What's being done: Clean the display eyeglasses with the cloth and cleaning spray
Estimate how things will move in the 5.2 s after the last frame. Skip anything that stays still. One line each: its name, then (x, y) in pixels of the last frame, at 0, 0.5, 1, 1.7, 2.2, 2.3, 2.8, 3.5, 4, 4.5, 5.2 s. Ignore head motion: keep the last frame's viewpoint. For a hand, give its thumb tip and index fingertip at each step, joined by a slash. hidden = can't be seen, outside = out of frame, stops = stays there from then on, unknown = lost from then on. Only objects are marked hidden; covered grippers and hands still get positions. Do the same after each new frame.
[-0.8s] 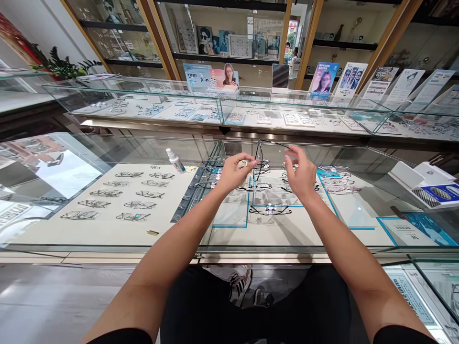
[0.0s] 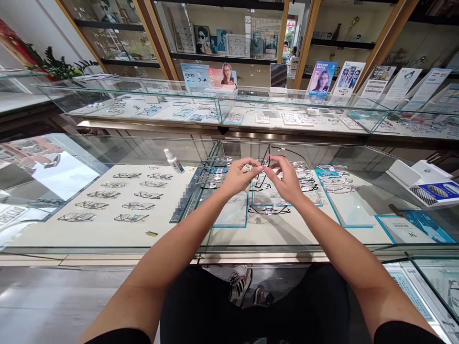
black thin-framed eyeglasses: (268, 165) (270, 165) (261, 164) (268, 163) (267, 164) (267, 163) (268, 162) (279, 161) (279, 162) (282, 158) (267, 167)
beige cleaning cloth: (247, 170) (247, 171) (236, 165) (247, 175) (248, 177) (248, 177) (248, 177) (158, 172) (141, 180) (152, 178) (152, 178)
small white spray bottle: (174, 161) (174, 161) (174, 161) (174, 161) (174, 161) (174, 161) (174, 161) (174, 161) (174, 161) (170, 155) (231, 170)
left hand: (265, 167)/(260, 170) (266, 167)/(262, 170) (251, 153)/(247, 157) (267, 168)/(262, 170) (269, 169)/(263, 172) (269, 169)/(263, 172) (267, 168)/(263, 169) (138, 145)/(152, 159) (154, 151)/(154, 154) (181, 154)/(178, 151) (225, 144)/(237, 174)
right hand: (265, 168)/(267, 160) (275, 167)/(277, 152) (277, 171)/(273, 162) (271, 164)/(281, 183) (273, 175)/(288, 182) (272, 175)/(282, 180) (261, 174)/(259, 168) (274, 167)/(271, 170) (275, 167)/(272, 172) (279, 164)/(274, 168) (264, 171)/(262, 178)

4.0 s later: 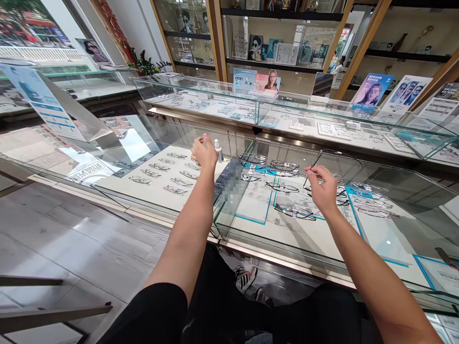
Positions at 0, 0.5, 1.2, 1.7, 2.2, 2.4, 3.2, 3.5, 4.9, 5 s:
black thin-framed eyeglasses: (313, 167) (318, 164) (302, 169) (297, 173) (301, 168) (302, 169) (308, 168) (307, 167) (317, 164) (316, 164)
beige cleaning cloth: (195, 159) (203, 159) (203, 159) (203, 159) (203, 159) (203, 159) (203, 159) (203, 159) (273, 158) (271, 184)
small white spray bottle: (218, 150) (218, 143) (273, 164) (278, 173) (285, 179) (286, 179) (214, 144) (215, 146) (224, 146) (224, 146)
left hand: (206, 138)/(204, 140) (224, 144)/(222, 142) (269, 142)/(272, 170) (284, 160)/(279, 178) (291, 173)/(278, 189) (292, 175)/(278, 189) (218, 148)/(216, 143) (220, 150)/(217, 147) (268, 158)/(271, 155) (279, 179)/(282, 179)
right hand: (308, 171)/(304, 175) (313, 169)/(308, 172) (299, 172)/(294, 178) (293, 176)/(287, 185) (300, 170)/(296, 177) (300, 170)/(296, 176) (306, 168)/(301, 172) (307, 167)/(301, 172) (315, 163)/(310, 167) (314, 163)/(309, 167)

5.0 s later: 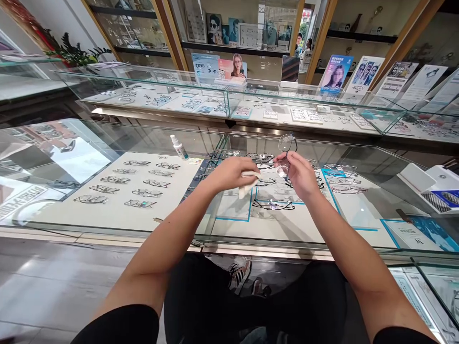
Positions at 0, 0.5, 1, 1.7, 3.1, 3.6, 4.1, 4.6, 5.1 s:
black thin-framed eyeglasses: (287, 155) (285, 156) (284, 156) (283, 157) (284, 157) (284, 157) (284, 158) (281, 157) (276, 159)
beige cleaning cloth: (247, 182) (250, 195) (244, 194) hidden (242, 177) (238, 166) (247, 148) (244, 151) (241, 155)
left hand: (254, 175)/(257, 175) (254, 188)/(263, 190) (241, 194)/(250, 194) (246, 214)/(248, 213) (246, 174)/(242, 181) (241, 159)/(232, 168) (249, 142)/(245, 146) (245, 139)/(242, 150) (240, 134)/(235, 145)
right hand: (285, 154)/(281, 159) (283, 155)/(278, 160) (283, 155)/(280, 161) (281, 157)/(277, 162) (283, 156)/(279, 162) (284, 157)/(280, 162) (284, 156)/(280, 161) (281, 159)/(276, 164) (277, 163)/(273, 170)

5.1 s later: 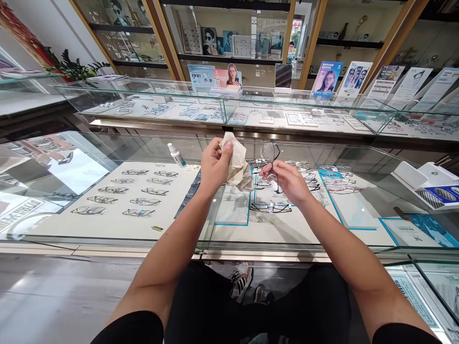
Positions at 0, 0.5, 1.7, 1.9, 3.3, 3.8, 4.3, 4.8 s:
black thin-framed eyeglasses: (270, 163) (265, 167) (262, 169) (261, 169) (260, 168) (260, 170) (259, 171) (256, 174)
beige cleaning cloth: (236, 161) (248, 164) (257, 163) (258, 163) (258, 163) (261, 163) (261, 166) (256, 168)
left hand: (234, 140)/(230, 151) (245, 150)/(241, 156) (261, 162)/(258, 168) (261, 163)/(259, 169) (263, 169)/(260, 169) (261, 170)/(257, 166) (257, 163)/(258, 174) (259, 165)/(252, 170)
right hand: (271, 167)/(267, 174) (264, 172)/(259, 179) (259, 180)/(253, 189) (259, 178)/(255, 190) (262, 178)/(256, 187) (261, 177)/(256, 188) (262, 177)/(256, 187) (256, 181)/(254, 192)

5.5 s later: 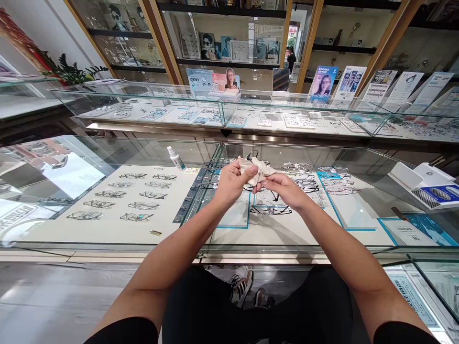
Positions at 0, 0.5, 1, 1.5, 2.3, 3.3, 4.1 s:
black thin-framed eyeglasses: (260, 175) (280, 159) (271, 159) (272, 161) stops
beige cleaning cloth: (258, 170) (255, 164) (265, 178) stops
left hand: (259, 168)/(256, 173) (246, 156)/(254, 165) (272, 175)/(264, 183) (267, 174)/(274, 167) (273, 176)/(272, 173) (275, 179)/(271, 177) (274, 183)/(276, 175)
right hand: (259, 181)/(255, 192) (280, 162)/(273, 168) (275, 163)/(267, 168) stops

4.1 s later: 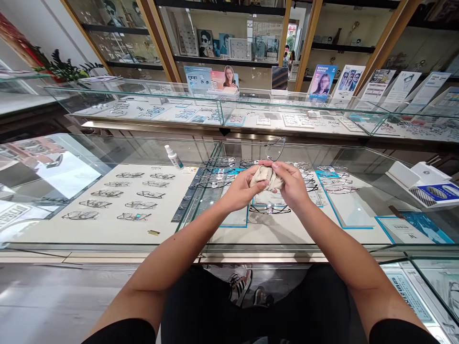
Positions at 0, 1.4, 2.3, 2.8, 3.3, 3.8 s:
black thin-framed eyeglasses: (273, 161) (268, 163) (290, 148) (273, 155) (264, 169) (263, 166)
beige cleaning cloth: (265, 178) (260, 177) (224, 154) (237, 176) hidden hidden
left hand: (273, 182)/(274, 174) (267, 171)/(268, 171) (222, 141)/(215, 146) (238, 155)/(239, 149) (263, 179)/(258, 157) (256, 174)/(252, 158)
right hand: (271, 163)/(262, 166) (265, 168)/(260, 172) (292, 151)/(289, 157) (283, 158)/(281, 166) (269, 171)/(271, 179) (271, 170)/(270, 159)

